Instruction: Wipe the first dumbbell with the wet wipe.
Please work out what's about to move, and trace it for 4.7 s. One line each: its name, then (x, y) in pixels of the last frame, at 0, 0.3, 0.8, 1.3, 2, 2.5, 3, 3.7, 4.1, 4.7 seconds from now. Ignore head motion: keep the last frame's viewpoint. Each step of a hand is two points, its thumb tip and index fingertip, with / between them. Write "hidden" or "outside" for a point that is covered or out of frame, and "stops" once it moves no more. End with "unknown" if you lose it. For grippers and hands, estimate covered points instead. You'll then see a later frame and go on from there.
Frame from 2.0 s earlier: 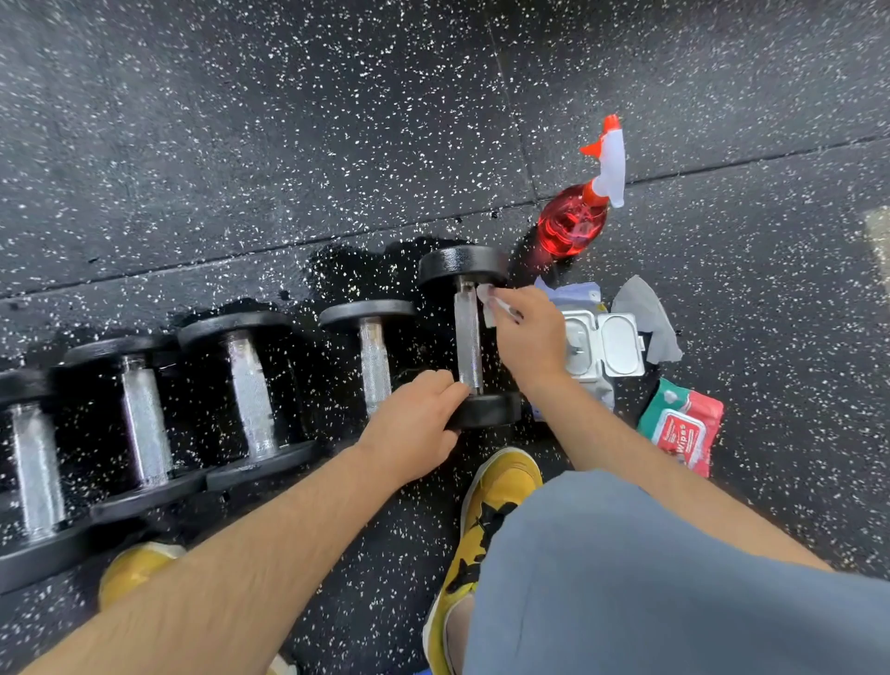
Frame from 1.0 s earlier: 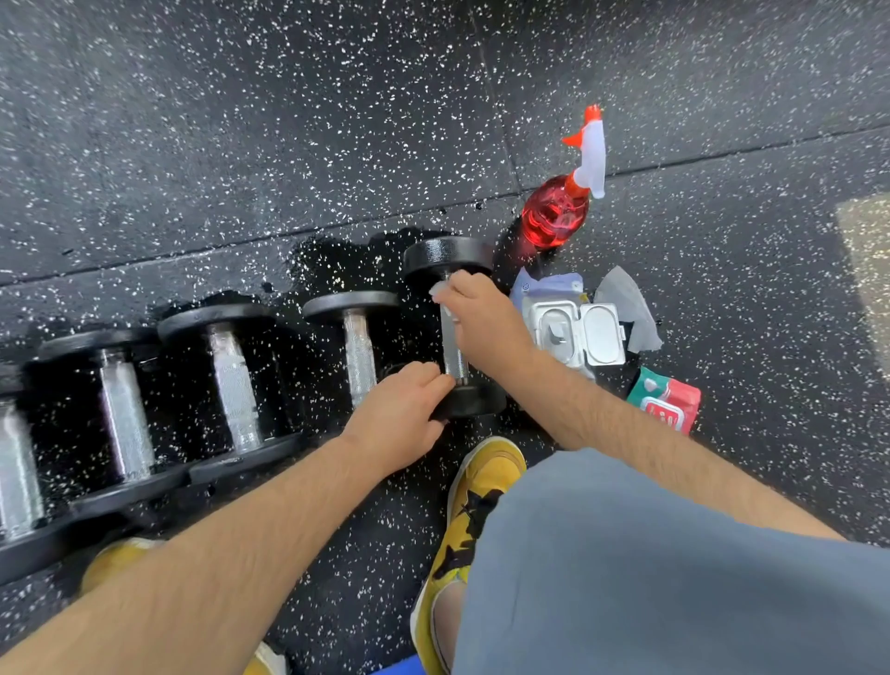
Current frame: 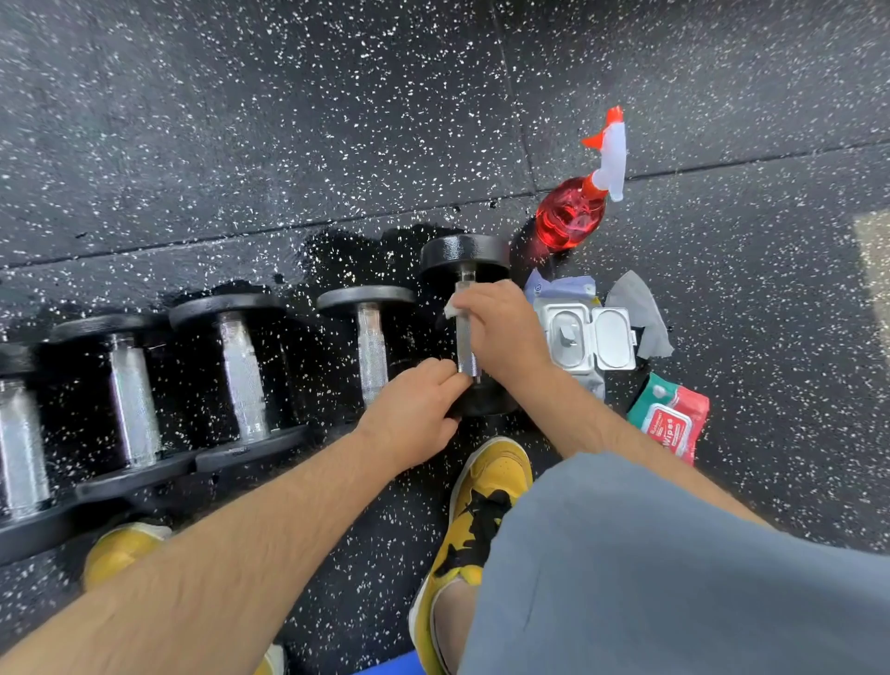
white wet wipe: (453, 306) (461, 299) (458, 300) (460, 313) (454, 325) (462, 328) (460, 337) (461, 364) (464, 377) (469, 375)
left hand: (457, 419)/(467, 382) (456, 418)/(465, 383) (457, 418)/(472, 379) (455, 420)/(464, 385) (460, 417)/(471, 381) (474, 413)/(457, 390) (473, 414)/(458, 389) (464, 415)/(452, 390) stops
right hand: (476, 307)/(455, 309) (476, 313)/(466, 311) (469, 310)/(455, 312) (473, 319)/(467, 317) (466, 329)/(461, 337) (471, 331)/(465, 328) (467, 338)/(465, 339) (466, 366)/(464, 366) (468, 377)/(464, 380) (476, 376)/(473, 379)

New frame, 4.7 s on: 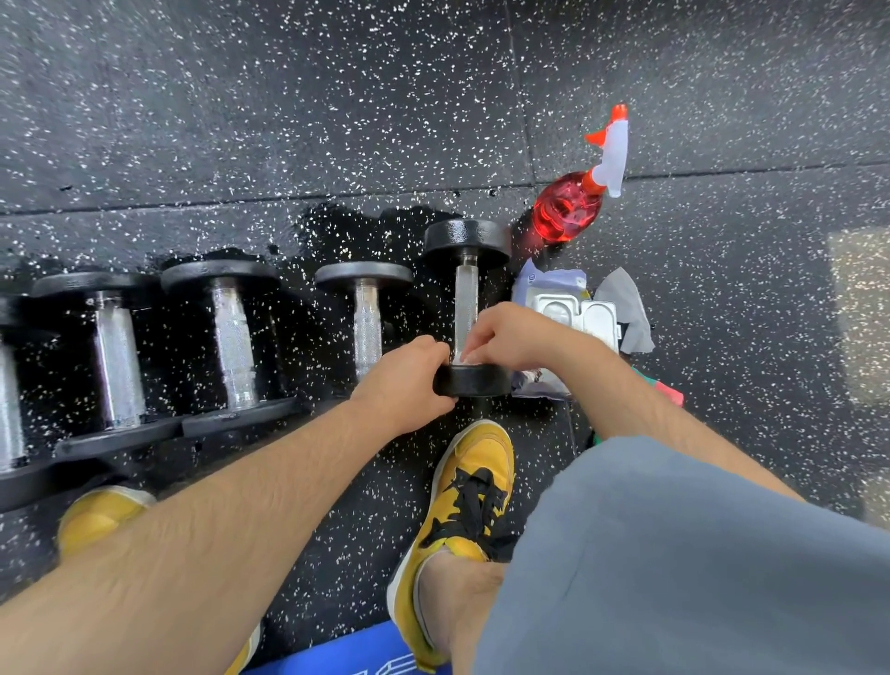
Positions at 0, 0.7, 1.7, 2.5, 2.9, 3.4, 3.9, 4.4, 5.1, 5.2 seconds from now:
black dumbbell with thick ends: (466, 310) (467, 311) (446, 306) (455, 309) stops
white wet wipe: (460, 358) (455, 360) (447, 298) (447, 264) (438, 276) (449, 281) (438, 291) (437, 298) (441, 329) (443, 326)
left hand: (457, 395)/(445, 376) (456, 398)/(447, 373) (443, 402)/(446, 374) (446, 392)/(467, 355) stops
right hand: (467, 359)/(464, 362) (458, 344)/(459, 354) (447, 288)/(442, 289) (474, 292)/(458, 275) (470, 304)/(453, 292) (473, 295)/(458, 293) (457, 301)/(452, 309) (457, 306)/(443, 312) (455, 327)/(449, 333) (460, 320)/(454, 325)

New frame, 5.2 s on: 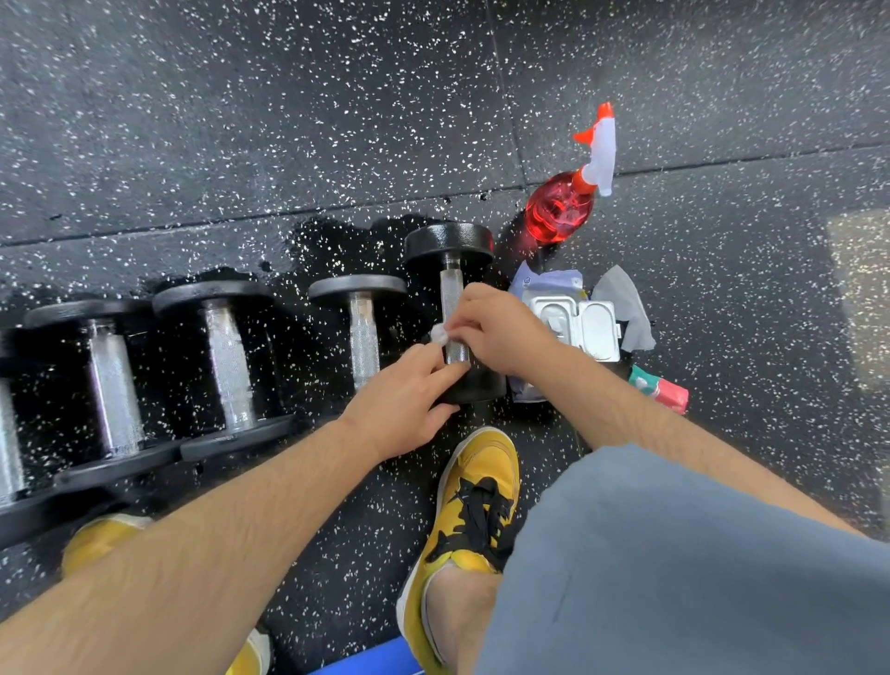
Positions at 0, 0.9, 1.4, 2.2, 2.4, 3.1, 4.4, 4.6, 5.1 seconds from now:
white wet wipe: (439, 334) (455, 369) (447, 336) (435, 279) (445, 271) (436, 278) (442, 284) stops
left hand: (455, 410)/(463, 361) (455, 407)/(445, 374) (452, 407)/(439, 376) (457, 404)/(442, 372) (456, 404)/(443, 374) (451, 408)/(437, 378) stops
right hand: (456, 327)/(451, 332) (467, 360)/(459, 364) (454, 364)/(451, 369) (453, 274)/(447, 294) (449, 272)/(469, 280) (445, 272)/(456, 288) (437, 290)/(452, 294) (434, 290)/(449, 294) (432, 297)/(443, 317)

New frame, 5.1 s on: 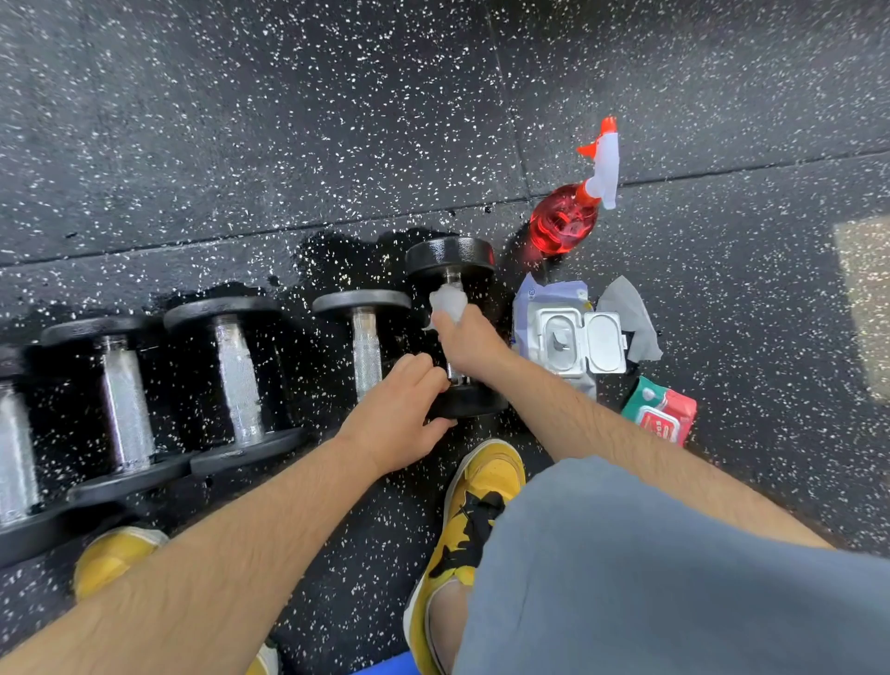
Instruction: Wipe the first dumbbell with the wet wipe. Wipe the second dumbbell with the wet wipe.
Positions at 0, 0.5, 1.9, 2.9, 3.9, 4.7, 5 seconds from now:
white wet wipe: (446, 302) (447, 298) (448, 329) (455, 342) (468, 348) (447, 321) (400, 353)
left hand: (455, 421)/(440, 391) (455, 420)/(443, 390) (457, 421)/(444, 389) (457, 420)/(445, 390) (457, 419)/(441, 393) (456, 419)/(443, 376) (434, 441)/(418, 390)
right hand: (438, 310)/(449, 329) (437, 301)/(457, 310) (438, 324)/(451, 345) (434, 339)/(441, 356) (462, 370)/(491, 364) (453, 340)/(459, 334) (426, 357)/(405, 368)

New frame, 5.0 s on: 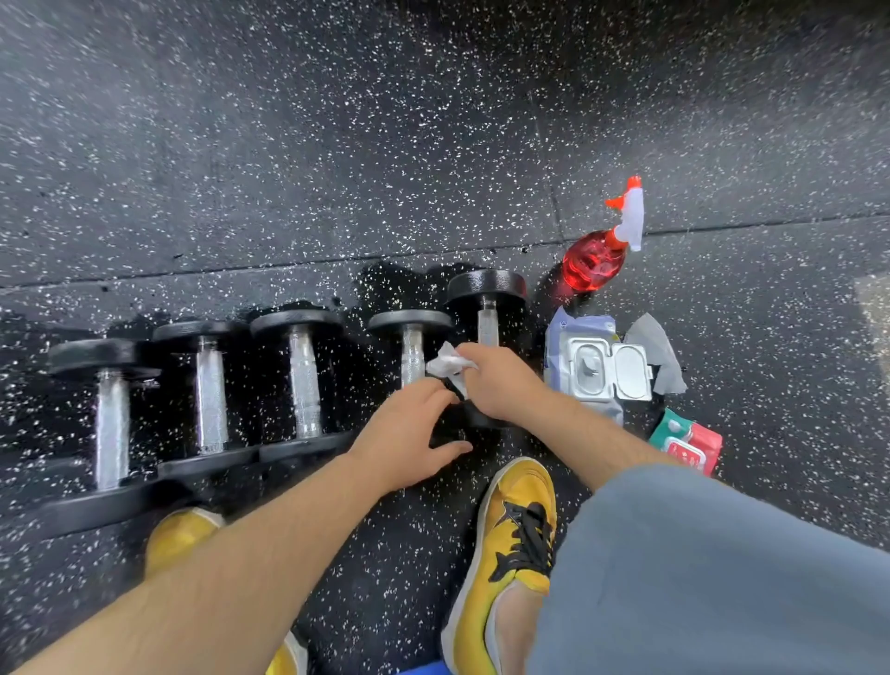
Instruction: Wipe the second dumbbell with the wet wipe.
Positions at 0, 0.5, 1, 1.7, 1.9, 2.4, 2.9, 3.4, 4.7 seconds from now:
black dumbbell with thin ends: (413, 372) (415, 383) (401, 365) (383, 350) stops
white wet wipe: (448, 365) (426, 353) (413, 331) (393, 325) (386, 319) (379, 312) (363, 325) (370, 316) (375, 318)
left hand: (475, 444)/(461, 399) (410, 448)/(401, 427) (385, 421)/(393, 409) (374, 410)/(365, 398) (379, 409)/(368, 396) stops
right hand: (470, 370)/(452, 378) (431, 346)/(429, 351) (414, 316)/(407, 329) (400, 309)/(407, 322) (398, 322)/(389, 322) (384, 318)/(381, 317) (372, 335)/(358, 330) (389, 319)/(370, 318) (388, 318)/(386, 336)

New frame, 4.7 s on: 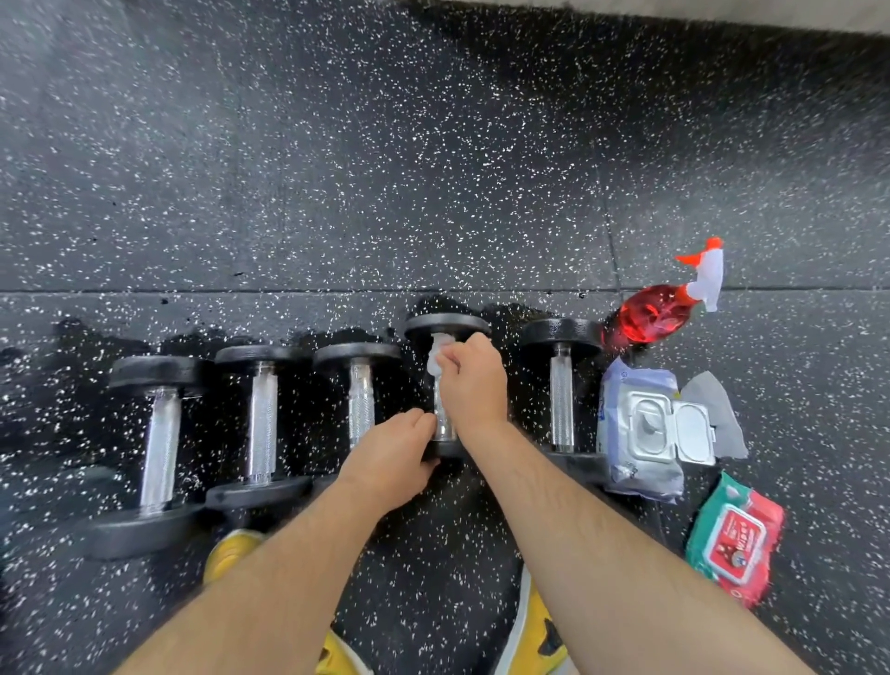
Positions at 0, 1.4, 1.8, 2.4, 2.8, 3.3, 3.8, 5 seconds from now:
white wet wipe: (438, 356) (439, 376) (443, 379) (434, 384) (436, 380) (441, 385) (436, 395) (432, 415)
right hand: (451, 358)/(448, 376) (442, 382)/(440, 384) (452, 382)/(455, 393) (448, 390)/(450, 412) (447, 382)/(445, 395) (447, 388)/(446, 398) (440, 396)/(443, 396) (438, 420)/(437, 416)

